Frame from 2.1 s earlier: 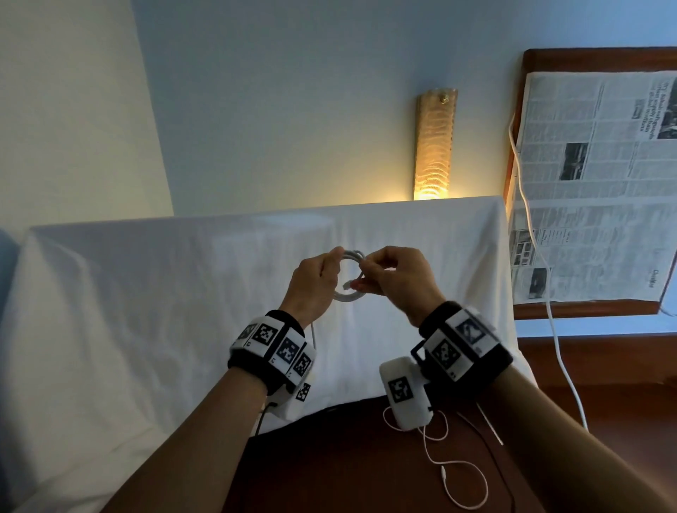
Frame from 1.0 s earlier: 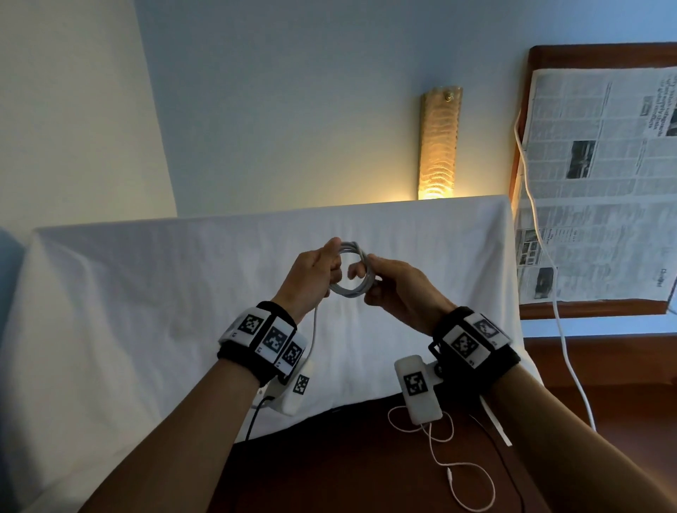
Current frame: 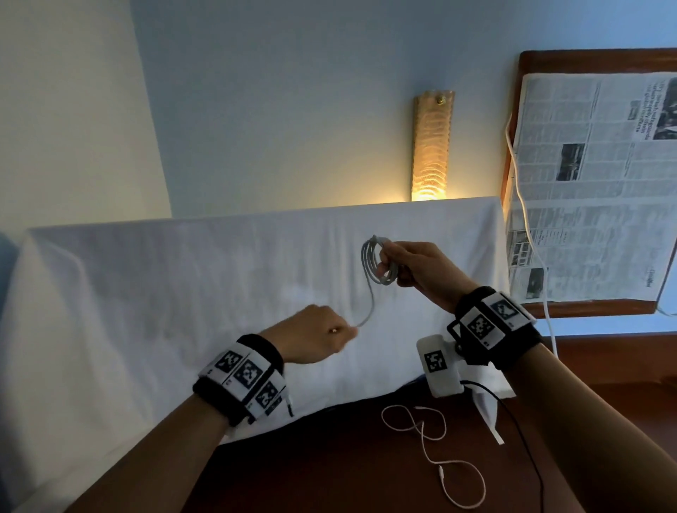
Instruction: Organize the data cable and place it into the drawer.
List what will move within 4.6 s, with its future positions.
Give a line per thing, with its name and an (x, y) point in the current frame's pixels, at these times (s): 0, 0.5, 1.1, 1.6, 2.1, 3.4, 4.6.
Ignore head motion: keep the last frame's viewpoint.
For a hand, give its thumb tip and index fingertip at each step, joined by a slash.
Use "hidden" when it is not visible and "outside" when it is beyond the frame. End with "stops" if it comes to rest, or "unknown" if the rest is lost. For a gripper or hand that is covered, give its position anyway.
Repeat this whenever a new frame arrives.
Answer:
white data cable: (377, 262) (359, 289) (363, 279) (349, 275) (376, 255) (336, 259) (351, 268)
left hand: (354, 326)/(330, 347) (351, 263)/(333, 284) (300, 268)/(313, 273) (328, 256)/(348, 265) (331, 264)/(336, 276) (314, 246)/(326, 264) (328, 252)/(339, 272)
right hand: (385, 240)/(383, 264) (359, 258)/(362, 289) (377, 248)/(382, 266) (365, 246)/(368, 266) (394, 230)/(389, 247) (360, 275)/(353, 273) (374, 265)/(371, 243)

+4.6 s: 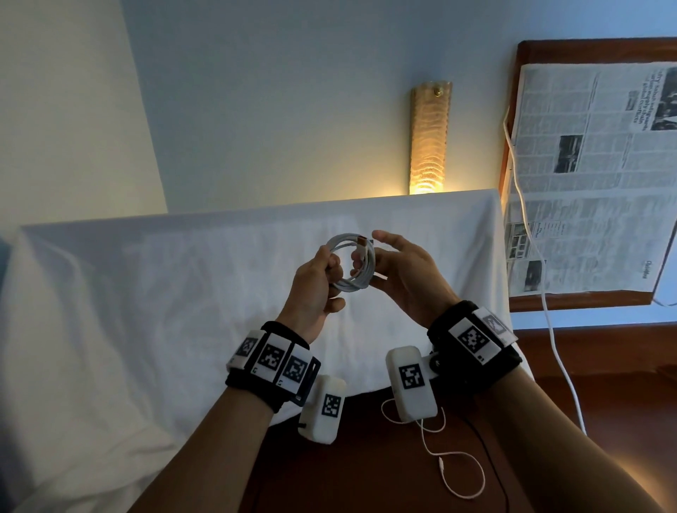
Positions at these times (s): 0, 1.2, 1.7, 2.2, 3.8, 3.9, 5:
white data cable: (350, 262) (417, 357) outside hidden outside outside hidden
thin white data cable: (436, 451) (436, 451) (436, 451) (436, 451) hidden hidden (380, 208)
left hand: (327, 246)/(338, 267) (403, 363)/(404, 367) outside unknown
right hand: (373, 259)/(370, 237) (436, 350)/(443, 353) outside unknown

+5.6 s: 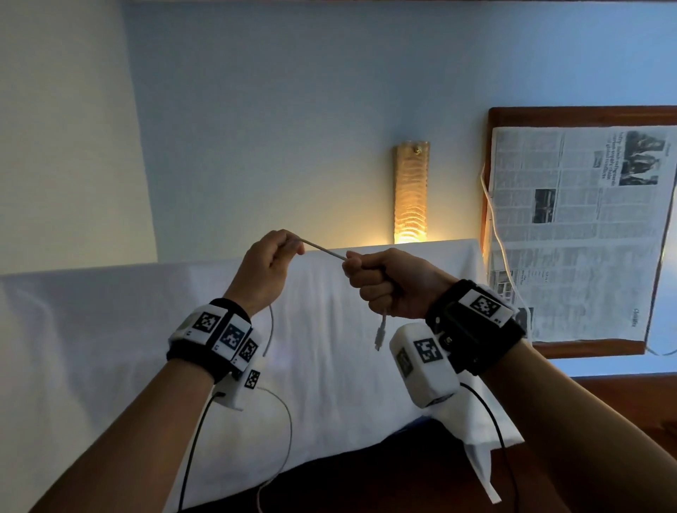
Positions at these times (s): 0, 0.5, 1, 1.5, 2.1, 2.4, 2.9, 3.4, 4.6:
thin white data cable: (326, 251) (349, 292) (354, 280) (353, 269) (379, 315) (366, 314) (379, 289) (378, 311) (346, 309)
left hand: (293, 239)/(299, 252) (329, 372)/(323, 396) (337, 235)/(322, 263) (317, 272)/(314, 299) (364, 292)/(351, 321) (347, 271)/(338, 297) (313, 356)/(315, 378) (355, 283)/(350, 308) (332, 283)/(334, 311)
right hand: (349, 257)/(359, 264) (379, 238)/(380, 249) (357, 262)/(343, 283) (376, 239)/(372, 250) (371, 282)/(356, 301) (367, 284)/(356, 306) (395, 256)/(390, 269) (371, 280)/(361, 305) (371, 283)/(368, 297)

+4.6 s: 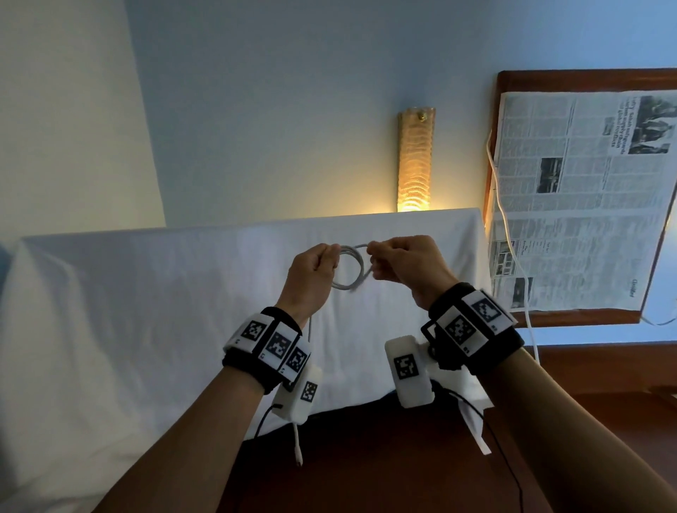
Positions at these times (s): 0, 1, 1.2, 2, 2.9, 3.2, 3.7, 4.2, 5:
thin white data cable: (348, 268) (345, 265) (351, 260) (359, 274) (359, 265) (353, 258) (370, 245) (361, 253) (340, 250)
left hand: (334, 243)/(336, 269) (328, 244)/(336, 265) (334, 240)/(341, 268) (340, 249)/(333, 269) (312, 260)/(316, 259) (334, 254)/(344, 251) (339, 269)/(339, 270) (306, 203)/(335, 246) (324, 227)/(331, 250)
right hand: (372, 244)/(369, 256) (366, 256)/(356, 273) (373, 247)/(362, 259) (371, 256)/(363, 278) (382, 243)/(376, 258) (376, 241)/(372, 256) (393, 226)/(384, 241) (374, 222)/(371, 243) (353, 285)/(344, 276)

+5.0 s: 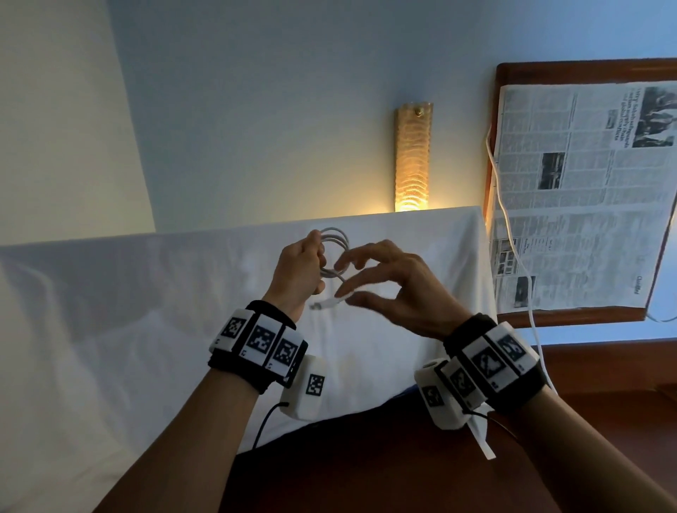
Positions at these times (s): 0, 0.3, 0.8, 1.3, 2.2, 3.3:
thin white data cable: (333, 255) (336, 248) (343, 258) (338, 267) (351, 286) outside
left hand: (316, 231)/(324, 255) (312, 229)/(323, 250) (321, 239)/(331, 260) (322, 250)/(330, 269) (324, 259)/(342, 287) outside
right hand: (348, 295)/(338, 285) (379, 278)/(378, 276) (357, 285)/(351, 283) (361, 260)/(362, 246) (353, 271)/(360, 271) outside

